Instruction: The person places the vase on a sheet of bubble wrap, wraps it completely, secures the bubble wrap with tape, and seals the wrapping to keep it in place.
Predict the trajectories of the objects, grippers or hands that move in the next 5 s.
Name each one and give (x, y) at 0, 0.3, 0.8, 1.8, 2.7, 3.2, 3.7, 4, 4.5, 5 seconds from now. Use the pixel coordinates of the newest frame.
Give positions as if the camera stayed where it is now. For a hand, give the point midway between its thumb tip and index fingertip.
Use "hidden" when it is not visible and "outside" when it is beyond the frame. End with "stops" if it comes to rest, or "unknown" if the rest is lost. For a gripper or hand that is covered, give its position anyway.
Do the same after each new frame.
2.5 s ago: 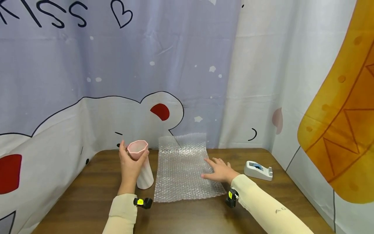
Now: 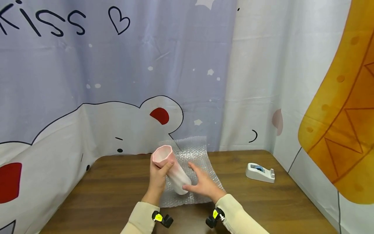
pink and white vase: (174, 171) (176, 171) (176, 169) (182, 164) (184, 168) (186, 172) (186, 181) (186, 184) (186, 186) (187, 188)
left hand: (167, 155) (171, 156) (172, 156) (179, 156) (175, 162) (174, 172) (175, 183) (175, 186) (175, 189) (178, 193)
right hand: (185, 173) (180, 176) (180, 178) (191, 173) (196, 170) (198, 172) (201, 180) (200, 184) (200, 187) (196, 190)

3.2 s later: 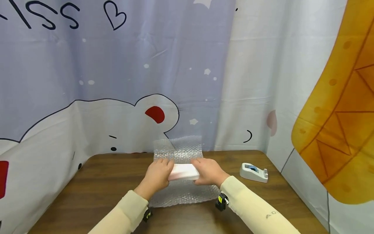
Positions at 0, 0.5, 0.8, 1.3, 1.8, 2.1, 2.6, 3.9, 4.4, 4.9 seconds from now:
pink and white vase: (181, 172) (180, 180) (180, 184) (181, 186) (181, 188) (181, 188) (181, 188) (180, 187) (180, 187) (179, 190)
left hand: (169, 171) (170, 182) (169, 186) (170, 188) (173, 193) (171, 190) (171, 189) (181, 186) stops
right hand: (193, 172) (196, 180) (194, 183) (195, 186) (190, 190) (191, 190) (191, 186) (189, 187) (187, 185) (185, 190)

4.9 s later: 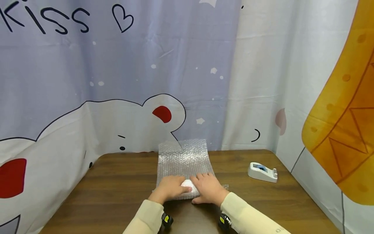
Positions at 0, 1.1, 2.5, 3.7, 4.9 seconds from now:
left hand: (188, 185) (189, 189) (186, 191) (179, 190) (178, 188)
right hand: (192, 190) (192, 191) (194, 190) (194, 192) (201, 188)

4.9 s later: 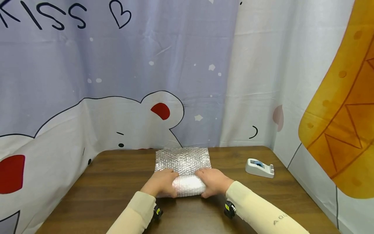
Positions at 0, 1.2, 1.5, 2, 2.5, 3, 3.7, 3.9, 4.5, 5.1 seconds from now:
clear bubble wrap sheet: (184, 174) (185, 175) (184, 175) (182, 176) (184, 178) (185, 180) (185, 181) (185, 183) stops

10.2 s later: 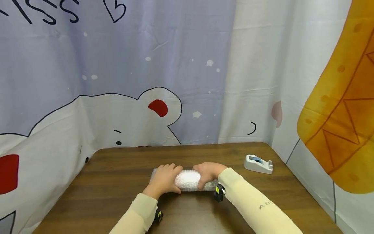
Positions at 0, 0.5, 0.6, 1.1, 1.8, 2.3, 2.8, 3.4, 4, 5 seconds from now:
pink and white vase: (185, 180) (187, 179) (187, 179) (187, 178) (192, 171) stops
clear bubble wrap sheet: (186, 180) (188, 179) (188, 179) (188, 178) (192, 171) stops
left hand: (182, 180) (182, 180) (182, 180) (183, 177) (179, 166) stops
right hand: (197, 181) (196, 178) (196, 178) (197, 176) (203, 169) (252, 158) (266, 162) (267, 163) (267, 163) (264, 161)

